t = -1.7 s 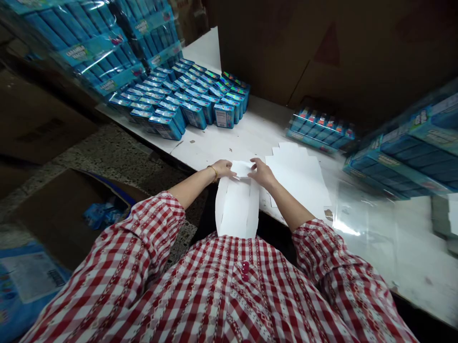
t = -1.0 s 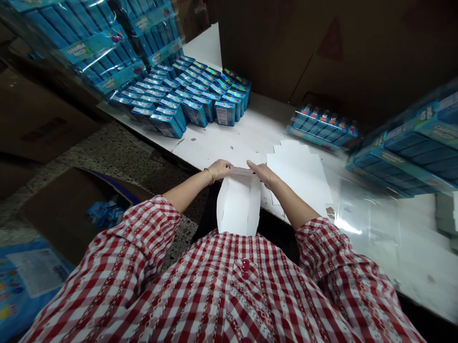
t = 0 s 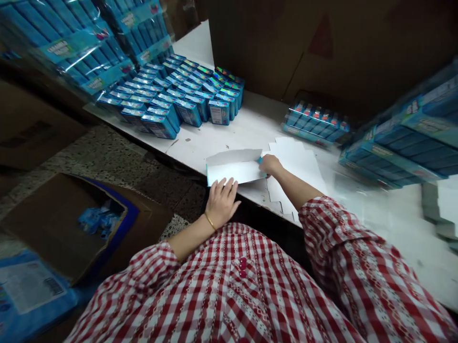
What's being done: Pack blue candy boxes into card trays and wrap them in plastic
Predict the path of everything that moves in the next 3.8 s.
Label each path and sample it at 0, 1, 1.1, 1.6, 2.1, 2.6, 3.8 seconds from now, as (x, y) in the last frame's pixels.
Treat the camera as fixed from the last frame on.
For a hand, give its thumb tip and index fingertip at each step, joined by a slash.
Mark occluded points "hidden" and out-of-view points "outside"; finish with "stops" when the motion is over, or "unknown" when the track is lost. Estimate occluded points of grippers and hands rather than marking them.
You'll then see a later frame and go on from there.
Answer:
left hand: (239, 202)/(240, 183) (234, 178)/(227, 179) (231, 170)/(226, 169) (222, 161)/(224, 161) (223, 164)/(224, 164) (224, 163)/(226, 165) (208, 110)/(204, 104)
right hand: (258, 166)/(260, 166) (240, 182)/(244, 179) (241, 174)/(243, 166) (247, 163)/(245, 163) (248, 164)/(247, 164) (254, 159)/(251, 160) (217, 115)/(219, 88)

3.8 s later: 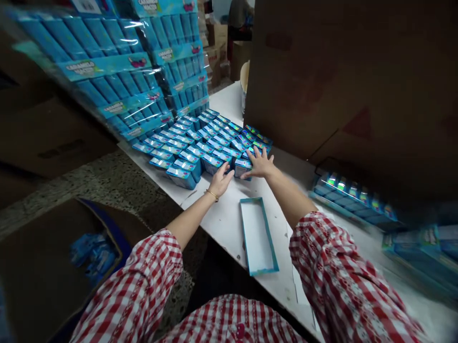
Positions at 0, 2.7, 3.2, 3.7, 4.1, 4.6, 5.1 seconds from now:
bunch of four blue candy boxes: (250, 159) (261, 170) (260, 166) (267, 177) (268, 225) (260, 220) (260, 220)
left hand: (233, 171)/(229, 161) (250, 161)/(250, 152) unknown
right hand: (241, 175)/(247, 148) (281, 190)/(283, 167) (278, 160)/(271, 148) (296, 164)/(272, 154) (288, 209)/(271, 194) (284, 215)/(277, 196) (238, 216)/(239, 186)

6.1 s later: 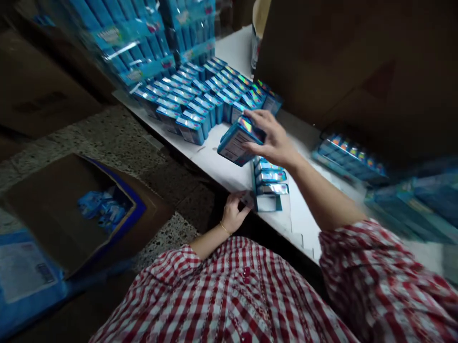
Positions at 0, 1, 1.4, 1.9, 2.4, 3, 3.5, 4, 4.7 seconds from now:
blue and white card tray: (266, 193) (265, 194) (266, 193) (266, 190) (266, 189) (267, 189) (266, 191) (266, 184) (274, 197)
bunch of four blue candy boxes: (269, 174) (269, 174) (269, 174) (269, 174) (269, 174) (269, 174) (269, 174) (274, 168) (283, 178)
pair of blue candy boxes: (240, 139) (274, 201) (273, 200) (273, 200) (271, 198) (272, 198) (272, 196) (266, 195) (279, 212)
clear plastic bag: hidden hidden hidden hidden hidden hidden hidden (398, 279) (360, 237)
left hand: (251, 204)/(248, 193) (257, 213)/(259, 202) (256, 212)/(259, 204) (261, 213)/(261, 202) (260, 214)/(259, 203) (259, 214)/(260, 204) (258, 212)/(259, 206) (279, 174)/(270, 154) (299, 211)/(290, 196)
right hand: (255, 133)/(252, 116) (282, 222)/(272, 205) (279, 221)/(268, 201) (282, 203)/(271, 186) (282, 201)/(271, 187) (276, 215)/(271, 193) (262, 216)/(259, 194) (357, 261)/(365, 246) unknown

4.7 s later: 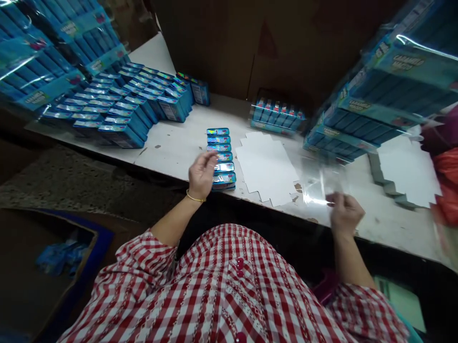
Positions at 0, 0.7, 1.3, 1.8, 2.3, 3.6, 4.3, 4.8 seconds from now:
blue and white card tray: (221, 166) (221, 166) (221, 166) (221, 166) (221, 166) (216, 191) (217, 184) (214, 183)
bunch of four blue candy boxes: (220, 147) (220, 147) (220, 147) (220, 147) (220, 147) (213, 172) (214, 165) (212, 164)
pair of blue candy boxes: (223, 175) (223, 175) (223, 175) (223, 175) (223, 175) (219, 203) (218, 196) (213, 194)
clear plastic bag: (281, 164) (226, 136) (219, 129) (213, 104) (210, 86) (208, 134) (206, 132) (209, 124)
left hand: (220, 160)/(219, 154) (224, 145)/(216, 133) (214, 147)/(217, 141) (183, 101)/(172, 89) (193, 114)/(196, 112) unknown

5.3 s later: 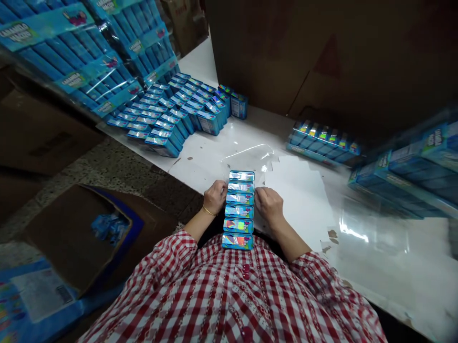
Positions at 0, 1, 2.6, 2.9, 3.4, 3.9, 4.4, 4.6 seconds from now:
blue and white card tray: (239, 213) (238, 216) (229, 184) (227, 182) (222, 183) (330, 133) (338, 134) (338, 134)
bunch of four blue candy boxes: (240, 194) (239, 197) (233, 167) (233, 166) (231, 168) (358, 116) (358, 123) (358, 123)
pair of blue candy boxes: (238, 234) (237, 237) (206, 190) (205, 186) (202, 184) (314, 107) (319, 111) (319, 111)
clear plastic bag: (245, 170) (241, 185) (227, 175) (225, 173) (221, 175) (341, 116) (343, 122) (343, 122)
blue and white card tray: hidden hidden hidden hidden hidden (310, 204) (310, 204) (299, 204)
stack of white card blanks: (299, 195) (299, 195) (299, 195) (299, 195) (299, 195) (299, 195) (299, 195) (295, 206)
left hand: (226, 187)/(226, 188) (225, 203)/(222, 207) unknown
right hand: (257, 191)/(256, 193) (254, 207)/(256, 213) (250, 159)/(253, 159) (250, 158)/(253, 162) (251, 146)/(256, 151) (421, 99)/(417, 104) (323, 200)/(328, 178) (285, 249)/(286, 221)

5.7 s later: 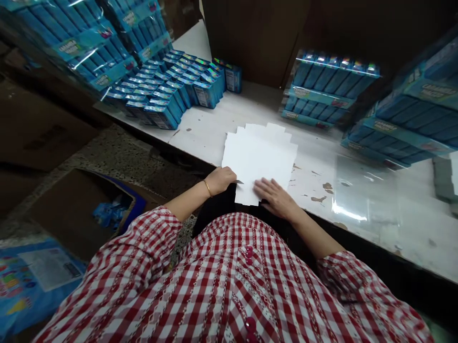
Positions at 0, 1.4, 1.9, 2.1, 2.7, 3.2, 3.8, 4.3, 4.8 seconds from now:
blue and white card tray: (254, 167) (230, 142) (227, 141) (228, 141) (227, 135) (228, 133) (232, 135) (231, 136) (228, 159)
stack of white card blanks: (266, 162) (308, 168) stops
left hand: (233, 180)/(234, 183) (222, 162)/(220, 167) (232, 163)/(229, 167) (233, 160)/(231, 164) (234, 158)/(234, 162) (231, 158)/(235, 158) (234, 167)/(236, 165) (221, 138)/(221, 132) (215, 146)/(216, 142)
right hand: (262, 203)/(252, 189) (247, 162)/(245, 166) (238, 161)/(239, 165) (239, 163)/(238, 164) (240, 161)/(237, 159) (243, 161)/(238, 149) (242, 161)/(237, 150) (243, 140)/(238, 138) (225, 163)/(227, 165)

